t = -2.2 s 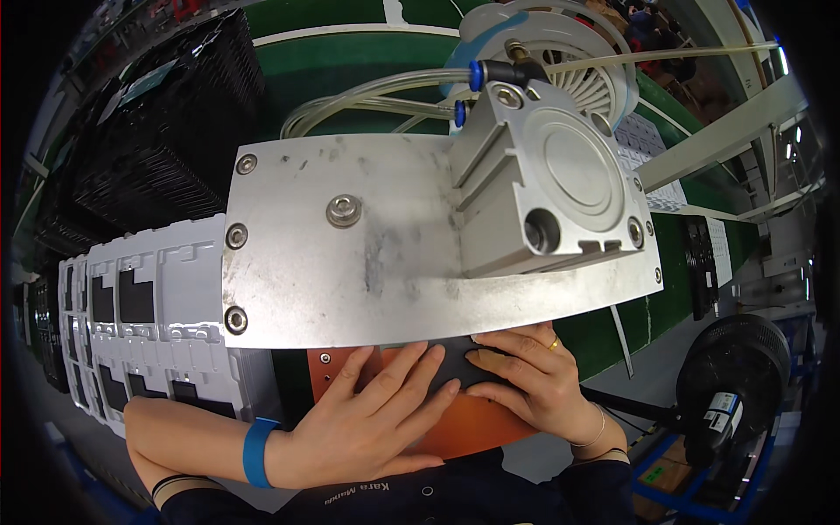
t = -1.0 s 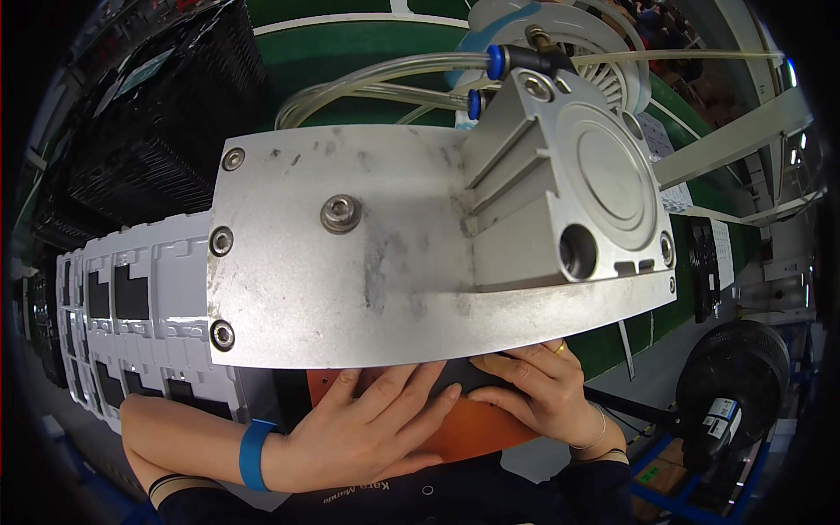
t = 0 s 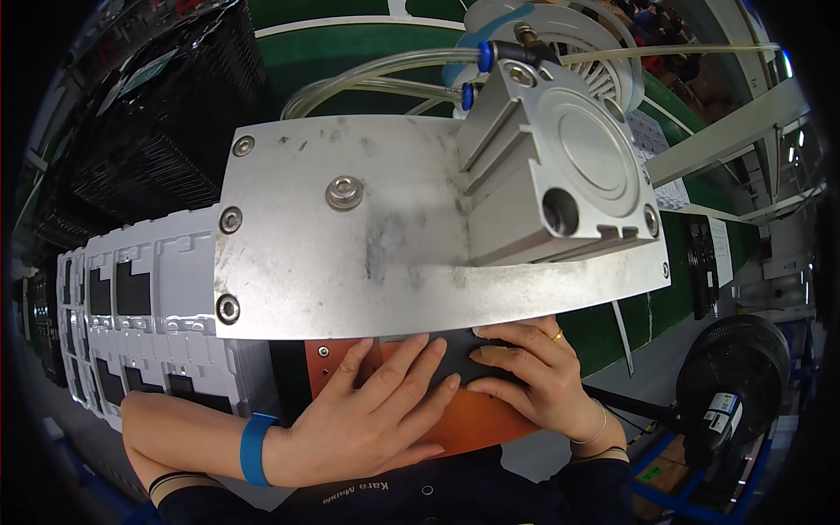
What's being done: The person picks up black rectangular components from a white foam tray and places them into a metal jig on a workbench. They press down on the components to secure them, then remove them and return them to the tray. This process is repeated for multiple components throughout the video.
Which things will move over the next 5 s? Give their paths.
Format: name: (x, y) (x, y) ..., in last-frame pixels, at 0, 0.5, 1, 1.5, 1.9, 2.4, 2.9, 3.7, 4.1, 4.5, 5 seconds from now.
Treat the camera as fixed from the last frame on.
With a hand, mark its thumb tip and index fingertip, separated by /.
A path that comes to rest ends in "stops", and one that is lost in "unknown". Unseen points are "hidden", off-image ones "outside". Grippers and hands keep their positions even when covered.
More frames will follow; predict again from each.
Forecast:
black L-shaped component: (458, 356) (476, 352) (301, 372) (187, 286) stops
black L-shaped component: (133, 291) (133, 291) (133, 291) (133, 291) (152, 287) (74, 270) (100, 288) (192, 344) stops
black L-shaped component: (142, 383) (142, 383) (142, 383) (142, 383) (142, 383) (148, 393) (158, 423) (455, 410) (451, 401) stops
left hand: (435, 452)/(445, 387) (440, 441)/(456, 386) (256, 382)/(256, 372) (140, 270)/(131, 257) (158, 246)/(153, 242) (48, 246)/(64, 242) (77, 249)/(88, 264) (419, 476)/(450, 421) stops
right hand: (473, 386)/(479, 356) (488, 383)/(494, 354) (484, 416)/(515, 353) (457, 446)/(462, 422) (264, 479)/(231, 464) (174, 403)/(171, 357) (193, 408)/(169, 366) (466, 365)/(458, 352) (463, 374)/(450, 345) (467, 372)/(459, 345) (471, 376)/(466, 356)

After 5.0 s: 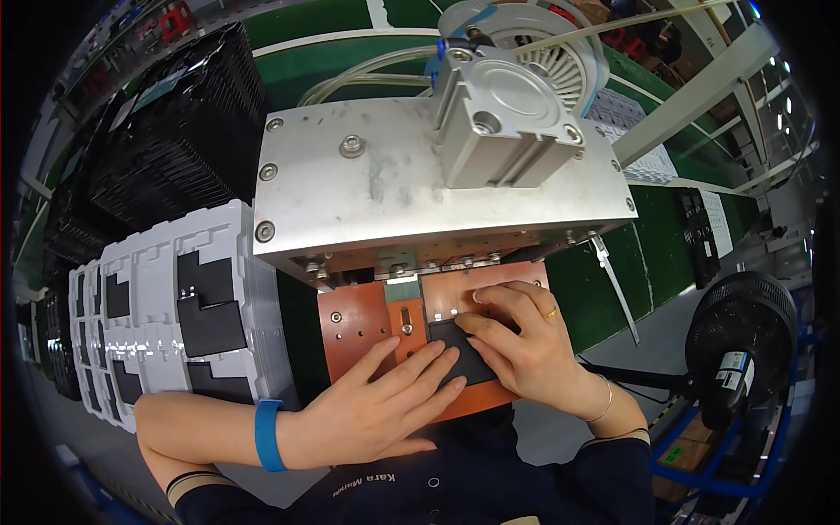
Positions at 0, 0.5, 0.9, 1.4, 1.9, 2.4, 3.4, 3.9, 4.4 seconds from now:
black L-shaped component: (213, 328) (213, 328) (213, 328) (213, 328) (213, 328) (213, 328) (213, 328) (210, 329) (259, 345)
black L-shaped component: (459, 354) (464, 350) (456, 310) (456, 319) (458, 322) (456, 310) (147, 283) (151, 291) (151, 291)
right hand: (474, 339)/(466, 317) (485, 381)/(484, 342) (479, 347)/(477, 313) (480, 352)/(482, 323) stops

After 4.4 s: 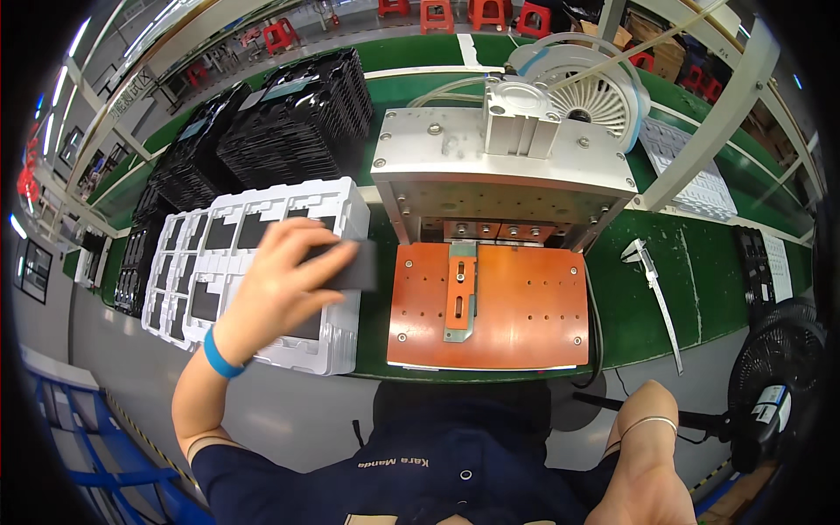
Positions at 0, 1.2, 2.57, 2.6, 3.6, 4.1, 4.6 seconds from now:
black L-shaped component: (344, 265) (500, 309) (499, 308) (499, 308) (505, 302) (504, 281) (503, 284)
left hand: (333, 301)/(351, 252) (481, 395)/(497, 333) (482, 391)/(495, 330) (481, 391)/(494, 330) (481, 401)/(496, 323) (487, 385)/(495, 307) (484, 386)/(492, 311)

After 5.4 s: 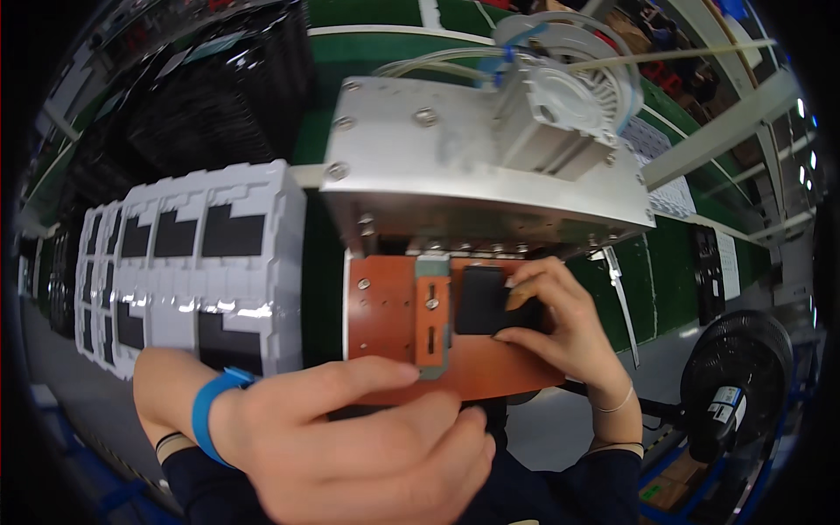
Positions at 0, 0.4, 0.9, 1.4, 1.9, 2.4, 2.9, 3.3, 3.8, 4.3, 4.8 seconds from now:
black L-shaped component: (490, 304) (437, 353) (174, 307) (166, 338) stops
black L-shaped component: (228, 344) (228, 344) (228, 344) (228, 344) (228, 344) (222, 341) (465, 344) (514, 336) (476, 346) stops
left hand: (430, 461)/(456, 456) outside outside outside outside outside outside outside (406, 415)/(442, 392) (418, 438)/(452, 377) (419, 436)/(453, 376)
right hand: (505, 334)/(517, 306) (464, 365)/(479, 353) (181, 309)/(176, 301) (192, 353)/(177, 334) (230, 340)/(229, 301) (243, 354)/(249, 319) (481, 358)/(488, 317) (527, 342)/(529, 314) (485, 322)/(478, 311) (485, 326)/(484, 303) (489, 327)/(476, 300)

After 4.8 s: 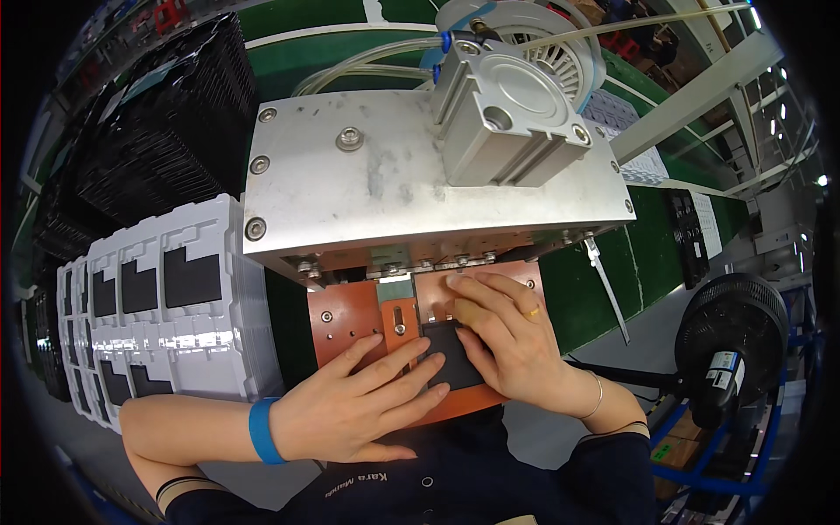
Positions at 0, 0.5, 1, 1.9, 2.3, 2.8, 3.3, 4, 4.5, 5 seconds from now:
black L-shaped component: (451, 356) (458, 355) (445, 309) (449, 334) (450, 335) (450, 335) (450, 315) (217, 387) (211, 386) (211, 393)
left hand: (413, 454)/(437, 391) (408, 455)/(436, 392) (408, 432)/(432, 346) (415, 435)/(433, 360) (415, 434)/(433, 362) (414, 433)/(431, 362) (396, 492)/(409, 457) unknown
right hand: (467, 337)/(448, 312) (478, 365)/(477, 324) (471, 348)/(471, 315) (473, 357)/(476, 330) (472, 354)/(478, 328) (473, 355)/(479, 329) (475, 344)/(482, 319) (240, 395)/(230, 385) (242, 405)/(229, 381) (151, 386)/(138, 366)

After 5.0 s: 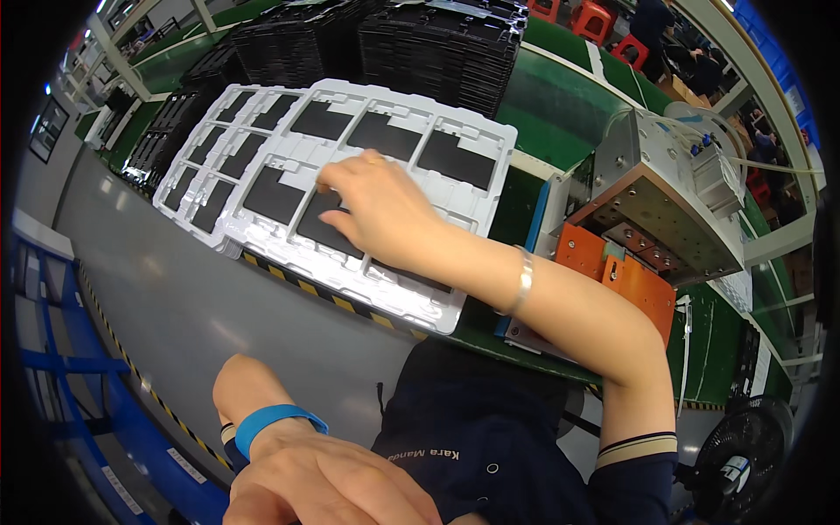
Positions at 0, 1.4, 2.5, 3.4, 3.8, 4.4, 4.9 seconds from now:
black L-shaped component: (273, 196) (564, 274) (624, 312) (613, 317) (614, 314) (618, 297) (615, 304)
left hand: outside (463, 495)/outside (533, 418)/(514, 393) (568, 378)/(597, 359) (573, 347)/(560, 327) (572, 340)/(548, 325) (570, 348)/(546, 333)
right hand: (331, 215)/(335, 189) (581, 297)/(605, 278) (615, 346)/(633, 311) (619, 310)/(622, 280) (621, 310)/(627, 282) (622, 327)/(634, 302) (621, 329)/(633, 303)

